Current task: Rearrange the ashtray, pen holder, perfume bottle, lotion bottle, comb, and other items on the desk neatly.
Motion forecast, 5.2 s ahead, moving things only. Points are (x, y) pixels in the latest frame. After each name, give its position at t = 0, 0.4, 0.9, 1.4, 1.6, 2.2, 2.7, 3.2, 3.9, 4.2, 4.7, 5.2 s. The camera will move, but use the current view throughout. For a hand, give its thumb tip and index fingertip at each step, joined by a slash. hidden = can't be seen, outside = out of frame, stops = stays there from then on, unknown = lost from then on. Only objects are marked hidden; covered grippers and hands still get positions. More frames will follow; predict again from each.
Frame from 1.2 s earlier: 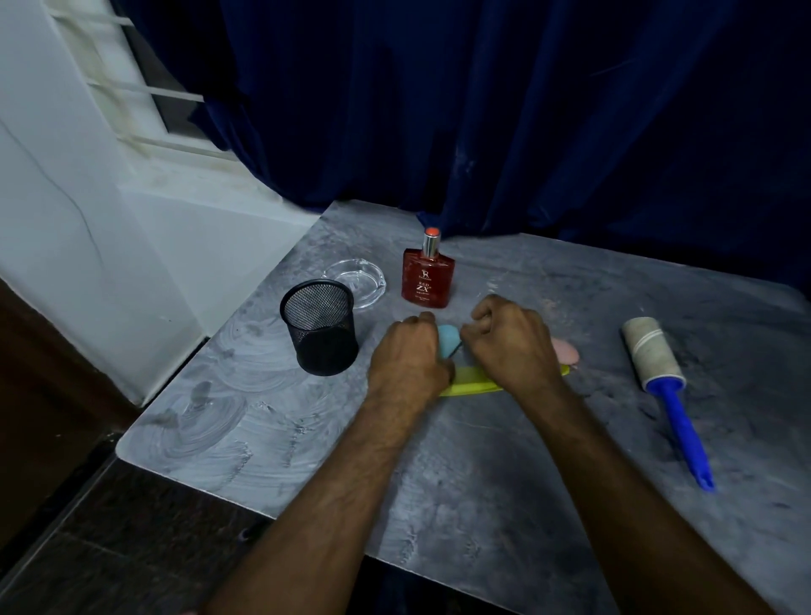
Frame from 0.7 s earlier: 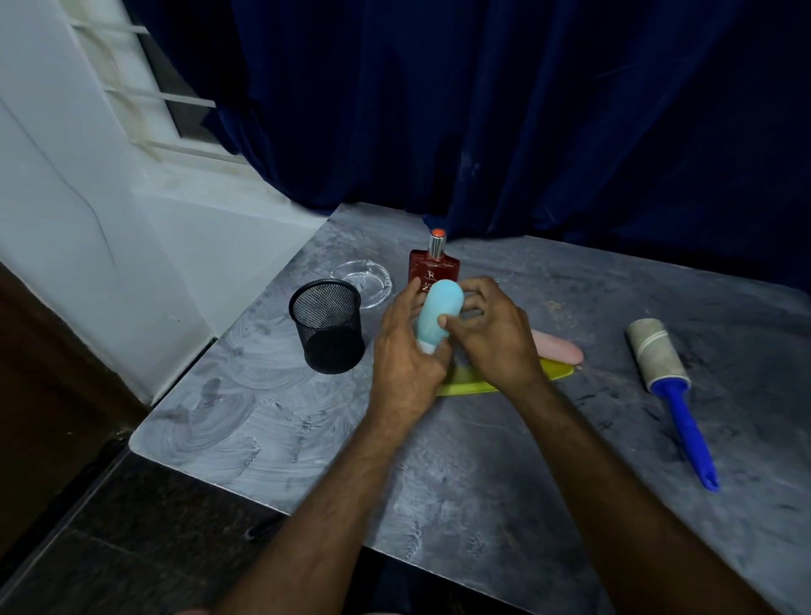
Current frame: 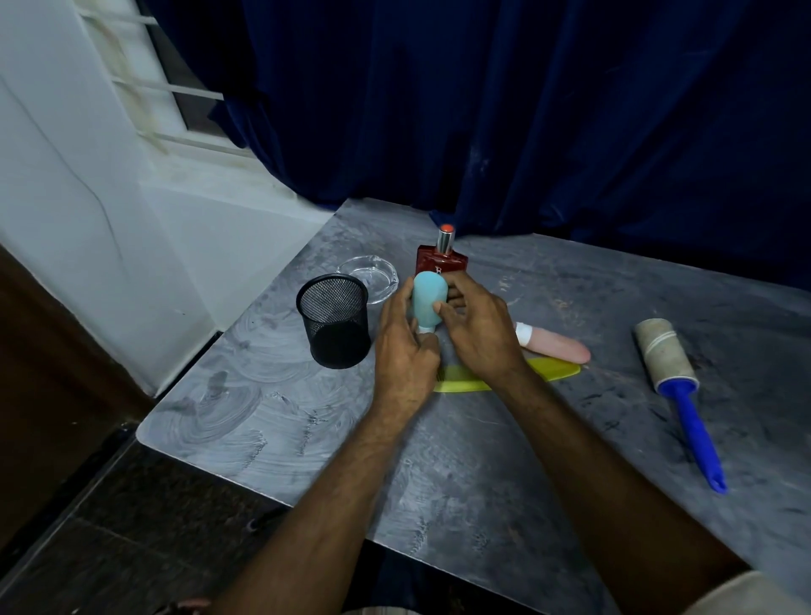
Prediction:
pink lotion bottle: (551, 344) (551, 344) (551, 344) (552, 340) (552, 342) (529, 352) (448, 342) (414, 335) (416, 345) stops
yellow-green comb: (530, 372) (530, 372) (530, 372) (539, 378) (541, 390) (542, 455) (542, 455) (542, 455) (542, 455) (542, 455) (559, 457) (575, 434)
left hand: (429, 336)/(411, 280) (437, 333)/(407, 282) (456, 380)/(422, 319) (493, 383)/(487, 357) (504, 397)/(497, 369) (464, 391)/(462, 360) (436, 365)/(429, 322) (409, 370)/(398, 322) (410, 384)/(401, 332) (394, 394)/(381, 336) (498, 505)/(506, 455) (508, 498)/(500, 458)
right hand: (438, 302)/(439, 279) (435, 304)/(437, 280) (521, 301)/(514, 279) (547, 353)/(550, 334) (545, 357)/(557, 329) (525, 354)/(529, 337) (444, 359)/(456, 314) (423, 337)/(423, 310) (424, 348)/(421, 321) (504, 332)/(504, 296) (616, 417)/(620, 405) (626, 376)/(645, 372)

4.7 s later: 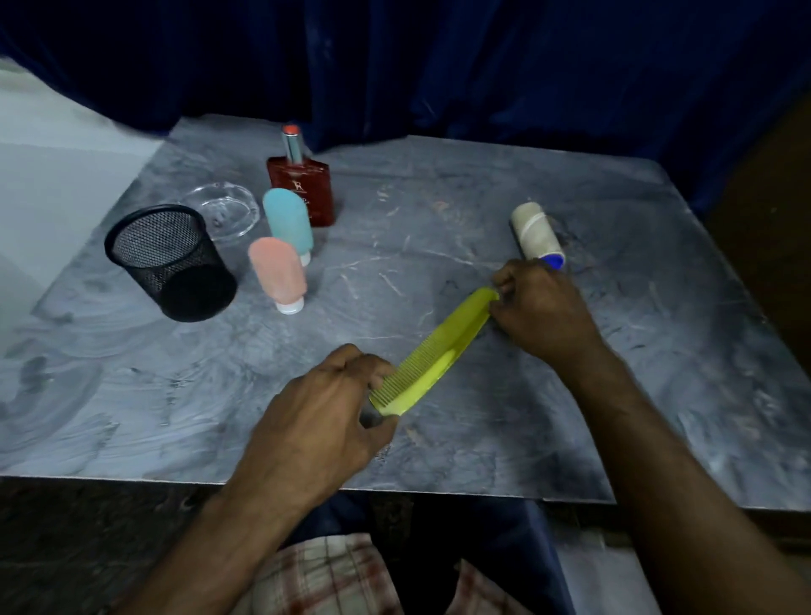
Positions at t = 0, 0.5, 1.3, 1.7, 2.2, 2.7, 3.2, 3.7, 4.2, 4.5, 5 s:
yellow-green comb: (436, 351) (440, 324) (401, 296) (367, 278) (350, 270) (353, 275) stops
lint roller with blue handle: (549, 260) (549, 260) (549, 260) (549, 260) (549, 260) (549, 260) (549, 260) (549, 260) (535, 258) (410, 264) (392, 274)
left hand: (394, 413)/(396, 365) (401, 404)/(388, 369) (403, 261)/(383, 217) (390, 308)/(359, 262) (359, 318)/(338, 281) (363, 327)/(341, 298) (357, 327)/(343, 293) (461, 329)/(457, 281) (534, 318)/(525, 281) (436, 342)/(424, 281) (426, 341)/(408, 284)
right hand: (498, 304)/(501, 292) (496, 260)/(512, 252) (446, 252)/(452, 247) (376, 233)/(391, 222) (365, 228)/(371, 218) (362, 229)/(370, 220) (361, 228)/(368, 218) (544, 227)/(557, 242) (529, 286)/(533, 300) (421, 292)/(425, 305) (413, 285)/(421, 308)

